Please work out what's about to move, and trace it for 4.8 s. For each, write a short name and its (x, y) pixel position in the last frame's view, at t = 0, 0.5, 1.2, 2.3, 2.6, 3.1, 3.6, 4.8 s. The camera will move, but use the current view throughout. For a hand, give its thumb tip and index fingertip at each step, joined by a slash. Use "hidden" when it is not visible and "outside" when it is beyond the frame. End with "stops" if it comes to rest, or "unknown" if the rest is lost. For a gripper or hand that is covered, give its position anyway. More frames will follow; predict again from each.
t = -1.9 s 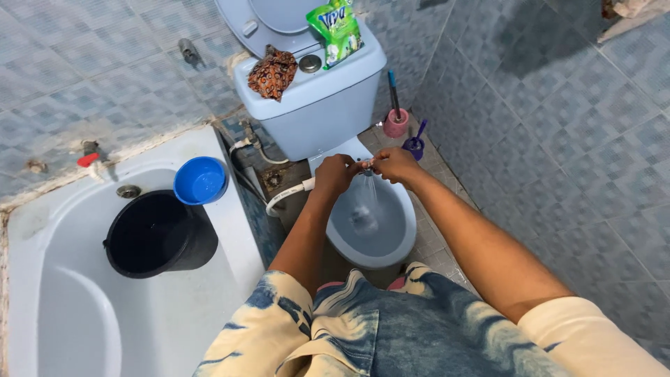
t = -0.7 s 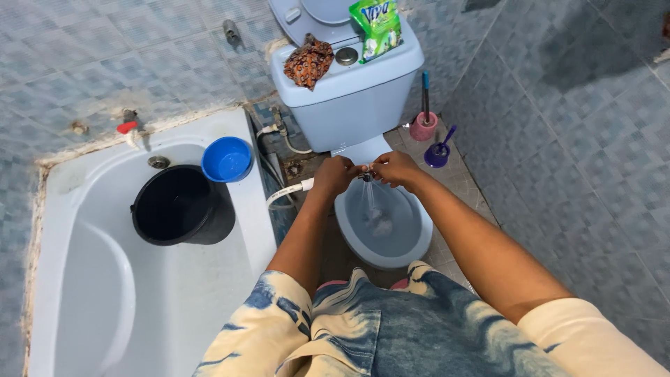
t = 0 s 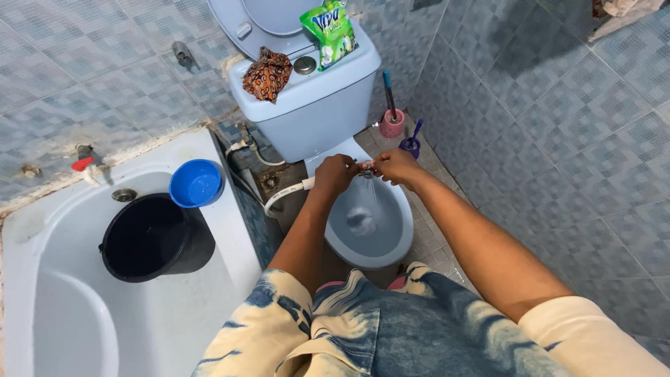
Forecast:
chrome bidet sprayer with white hose: (363, 170) (346, 168) (353, 165) (351, 169) (356, 165) (352, 164) (345, 169) (349, 164)
left hand: (366, 166)/(352, 168) (349, 164)/(336, 171) (357, 161)/(343, 168) (354, 165)/(339, 172) (359, 159)/(346, 167) (355, 160)/(343, 167) (349, 162)/(333, 174) (350, 160)/(339, 166)
right hand: (372, 164)/(373, 168) (355, 161)/(356, 164) (361, 159)/(362, 162) (359, 162)/(361, 166) (366, 158)/(366, 162) (361, 156)/(361, 161) (353, 160)/(356, 165) (358, 156)/(358, 160)

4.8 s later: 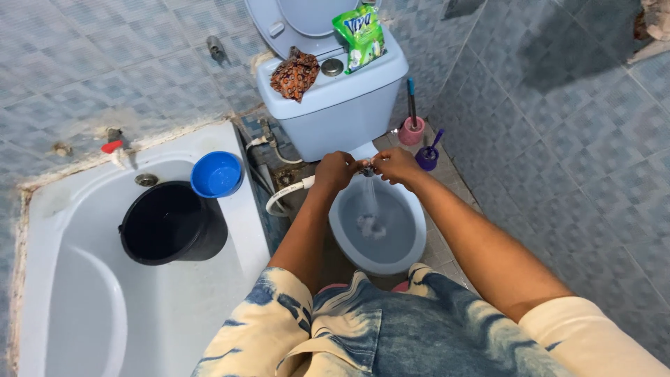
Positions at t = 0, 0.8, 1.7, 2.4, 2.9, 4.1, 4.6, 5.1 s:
chrome bidet sprayer with white hose: (363, 168) (365, 169) (358, 173) (365, 167) (361, 180) (367, 180) (366, 187) (368, 189)
left hand: (365, 164)/(353, 169) (368, 164)/(355, 170) (362, 167)/(346, 176) (369, 164)/(355, 170) (363, 175)/(344, 188) (374, 180)/(358, 194) (371, 186)/(356, 194) (376, 184)/(361, 197)
right hand: (373, 161)/(373, 164) (373, 161)/(374, 167) (368, 165)/(368, 169) (374, 162)/(374, 166) (366, 171)/(370, 174) (372, 179)/(376, 175) (369, 184)/(376, 182) (372, 181)/(379, 181)

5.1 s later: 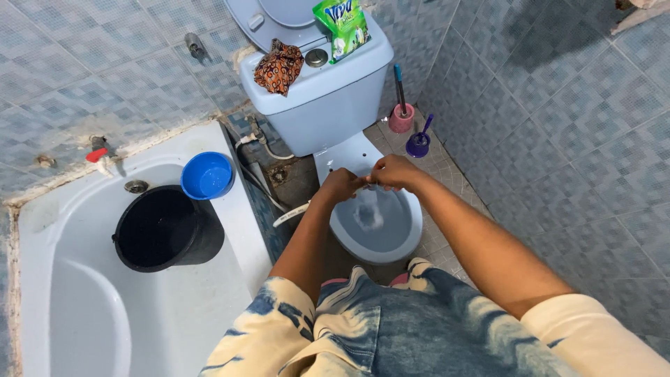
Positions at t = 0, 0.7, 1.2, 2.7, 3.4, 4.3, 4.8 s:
chrome bidet sprayer with white hose: (362, 183) (364, 171) (360, 182) (359, 171) (364, 165) (330, 136) (299, 73)
left hand: (370, 178)/(357, 192) (368, 169)/(357, 179) (364, 176)/(347, 184) (360, 167)/(341, 176) (366, 161)/(355, 169) (345, 144)/(329, 134) (320, 79)/(286, 54)
right hand: (366, 176)/(373, 175) (367, 169)/(373, 168) (361, 172)/(367, 173) (359, 164)/(367, 165) (367, 162)/(375, 162) (370, 146)/(367, 142) (350, 101)/(350, 100)

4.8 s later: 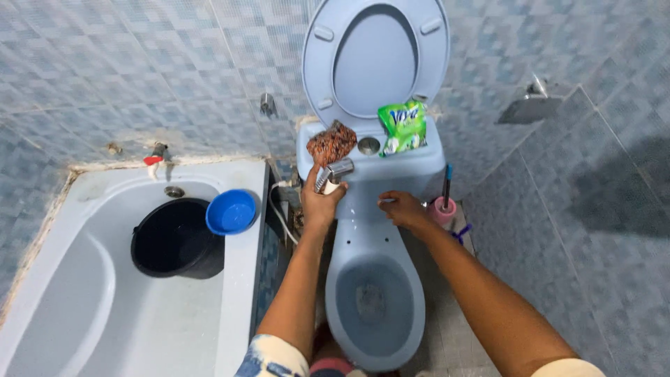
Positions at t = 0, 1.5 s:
chrome bidet sprayer with white hose: (331, 175) (325, 117)
left hand: (349, 186)/(324, 155) (333, 119)/(327, 120)
right hand: (377, 204)/(378, 200) (352, 136)/(350, 122)

